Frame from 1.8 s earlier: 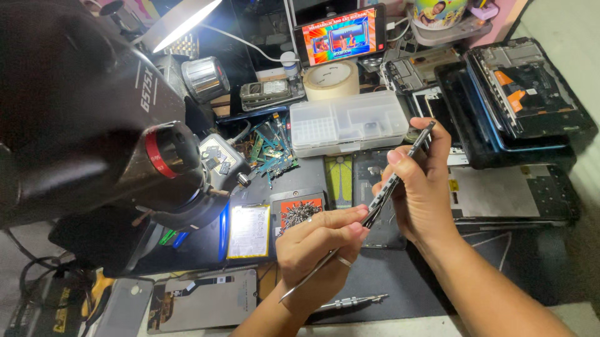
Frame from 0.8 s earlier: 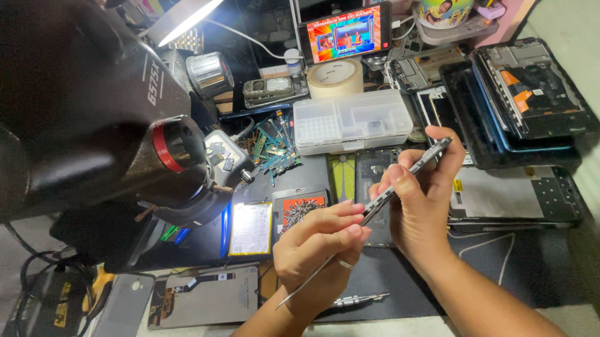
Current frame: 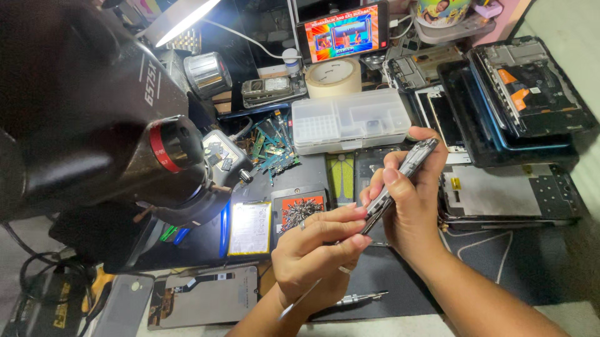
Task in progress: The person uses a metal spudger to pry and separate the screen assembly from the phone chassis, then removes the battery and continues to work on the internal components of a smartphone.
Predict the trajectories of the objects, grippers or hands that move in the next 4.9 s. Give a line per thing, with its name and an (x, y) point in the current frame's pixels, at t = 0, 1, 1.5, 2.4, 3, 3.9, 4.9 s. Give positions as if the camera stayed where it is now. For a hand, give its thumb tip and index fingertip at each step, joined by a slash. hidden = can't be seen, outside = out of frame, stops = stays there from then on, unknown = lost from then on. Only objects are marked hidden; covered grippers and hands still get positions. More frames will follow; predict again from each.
metal spudger: (317, 283) (319, 280) (333, 265) (324, 243) (317, 226) (295, 216) (308, 223)
smartphone chassis: (398, 183) (391, 182) (381, 186) (372, 192) (356, 208) (360, 218) (354, 220)
smartphone screen assembly: (402, 186) (395, 186) (389, 196) (376, 202) (360, 218) (368, 218) (361, 221)
left hand: (367, 238)/(362, 238) (368, 228)/(362, 227) (364, 231)/(354, 226) (356, 212)/(351, 210) (349, 201)/(341, 197) (334, 195)/(331, 187) (335, 201)/(326, 198)
right hand: (389, 169)/(415, 133) (374, 185)/(402, 144) (402, 153)/(403, 129) (385, 158)/(386, 144) (366, 171)/(367, 155) (338, 205)/(351, 153) (338, 195)/(362, 152)

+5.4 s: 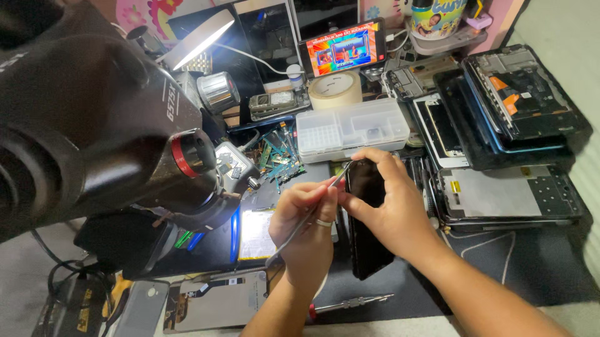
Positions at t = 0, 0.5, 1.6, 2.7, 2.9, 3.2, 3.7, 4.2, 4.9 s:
metal spudger: (307, 216) (309, 219) (333, 239) (319, 194) (317, 187) (306, 145) (295, 203) (312, 249) (292, 176)
smartphone chassis: (362, 220) (370, 191) (416, 156) (375, 169) (378, 166) (375, 173) (375, 175) (377, 177) (378, 171)
smartphone screen assembly: (369, 220) (379, 193) (420, 161) (381, 180) stops
left hand: (332, 195)/(325, 195) (333, 198)/(323, 200) (373, 223)/(362, 217) (361, 179)/(352, 174) (369, 171)/(362, 158) (357, 147)/(336, 134) (342, 184)/(321, 178) (354, 208)/(346, 198) (341, 173)/(323, 168)
right hand: (342, 196)/(359, 156) (368, 167)/(385, 134) (449, 116)/(439, 118) (352, 203)/(382, 132) (354, 193)/(393, 127) (349, 195)/(387, 144) (352, 195)/(389, 151) (349, 197)/(387, 154) (353, 190)/(380, 156)

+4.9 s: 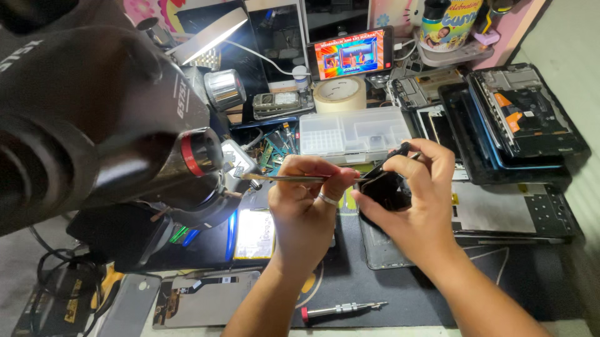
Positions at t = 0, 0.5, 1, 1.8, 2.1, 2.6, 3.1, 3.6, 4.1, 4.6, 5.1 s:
metal spudger: (300, 178) (317, 192) (327, 190) (323, 177) (351, 215) (343, 194) (330, 174) (350, 202) (336, 179) (351, 203) (342, 186)
smartphone chassis: (384, 178) (392, 171) (394, 170) (396, 168) (406, 161) (405, 159) (395, 162) (403, 160) (401, 159) (410, 155) (408, 158)
smartphone screen assembly: (387, 189) (396, 182) (399, 180) (403, 180) (414, 170) (413, 167) (405, 171) (410, 166) (409, 166) (420, 161) (417, 164)
left hand: (349, 178)/(331, 172) (354, 180)/(341, 177) (357, 181)/(345, 178) (365, 173)/(351, 172) (387, 195)/(380, 189) (378, 184)/(367, 183) (371, 170)/(357, 171) (384, 184)/(373, 185) (377, 173)/(359, 178) (382, 192)/(377, 187) (378, 183)/(370, 183)
right hand: (357, 195)/(388, 163) (369, 187)/(401, 155) (375, 182)/(408, 150) (385, 172)/(415, 147) (396, 164)/(429, 141) (398, 162)/(431, 139) (397, 162)/(424, 140) (407, 157)/(433, 141) (408, 158)/(430, 142) (404, 154)/(439, 140) (405, 157)/(436, 141)

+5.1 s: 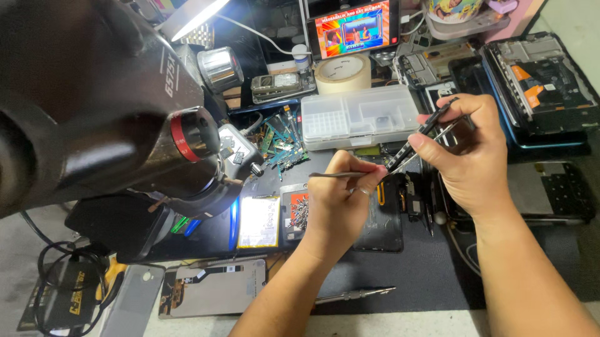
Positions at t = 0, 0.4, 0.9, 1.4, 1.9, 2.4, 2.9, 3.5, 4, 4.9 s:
metal spudger: (345, 174) (349, 172) (387, 228) (375, 219) (370, 212) (381, 257) (389, 248) (349, 224) (354, 212) (362, 213)
smartphone chassis: (414, 142) (415, 146) (421, 146) (419, 145) (423, 143) (449, 171) (435, 214) (423, 139) stops
left hand: (382, 170)/(374, 170) (385, 171)/(371, 173) (405, 203)/(404, 199) (406, 194)/(394, 194) (401, 192)/(388, 190) (420, 235)/(416, 220) (408, 228)/(420, 213) (393, 198)/(387, 177) (389, 191)/(387, 176) (386, 192)/(384, 186)
right hand: (411, 141)/(445, 122) (414, 148)/(447, 126) (457, 123)/(457, 110) (457, 132)/(450, 117) (440, 138)/(451, 119) (525, 128)/(475, 104) (495, 157)/(442, 158) (447, 119)/(466, 109) (431, 128)/(452, 112) (432, 127)/(458, 111)

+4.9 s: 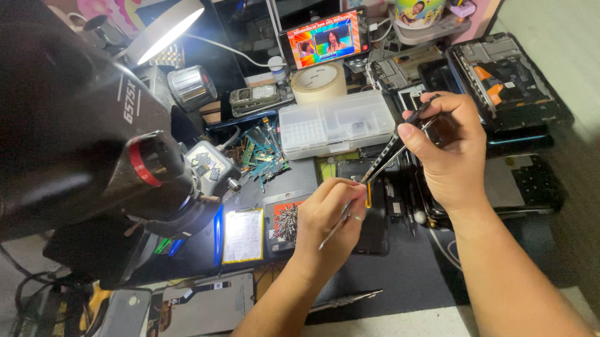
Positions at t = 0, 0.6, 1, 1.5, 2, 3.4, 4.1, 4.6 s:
metal spudger: (340, 219) (324, 189) (338, 205) (331, 197) (330, 200) (350, 221) (385, 250) (330, 245)
smartphone chassis: (394, 143) (394, 141) (384, 144) (386, 142) (394, 137) (378, 162) (398, 168) (400, 179)
smartphone screen assembly: (401, 150) (402, 151) (391, 154) (393, 151) (403, 146) (390, 171) hidden hidden
left hand: (363, 197)/(359, 191) (356, 181)/(345, 188) (357, 193)/(347, 193) (355, 186)/(344, 190) (353, 184)/(340, 187) (365, 201)/(359, 200) (402, 222)/(394, 211) (363, 204)/(356, 195)
right hand: (402, 130)/(425, 114) (404, 131)/(422, 113) (390, 137)/(411, 122) (390, 134)/(412, 118) (419, 118)/(435, 103) (404, 152)/(397, 122) (438, 130)/(416, 109) (436, 126)/(407, 110)

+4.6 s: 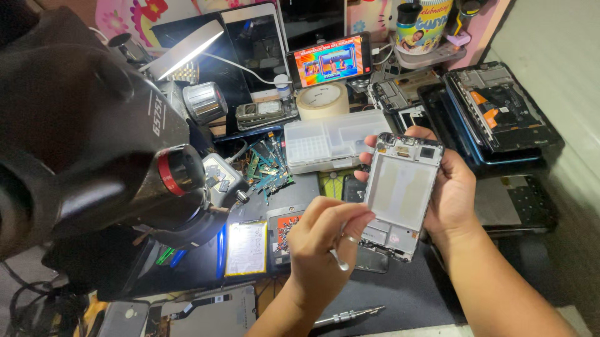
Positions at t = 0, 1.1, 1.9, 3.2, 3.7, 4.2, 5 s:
metal spudger: (336, 256) (352, 220) (336, 214) (276, 217) (298, 225) (298, 203) hidden
smartphone chassis: (401, 194) (381, 188) (368, 181) (306, 184) (315, 191) (321, 178) (317, 230)
smartphone screen assembly: hidden hidden hidden (403, 161) (414, 156) stops
left hand: (368, 216)/(362, 208) (390, 233)/(336, 169) (382, 224)/(316, 165) (338, 213)/(273, 162) (353, 217)/(287, 178) (354, 205)/(289, 159) (360, 246)/(276, 197)
right hand: (435, 144)/(408, 129) (398, 167)/(404, 152) (386, 185)/(383, 167) (428, 141)/(463, 112) (437, 133)/(483, 107) (421, 146)/(475, 129) (441, 137)/(476, 121)

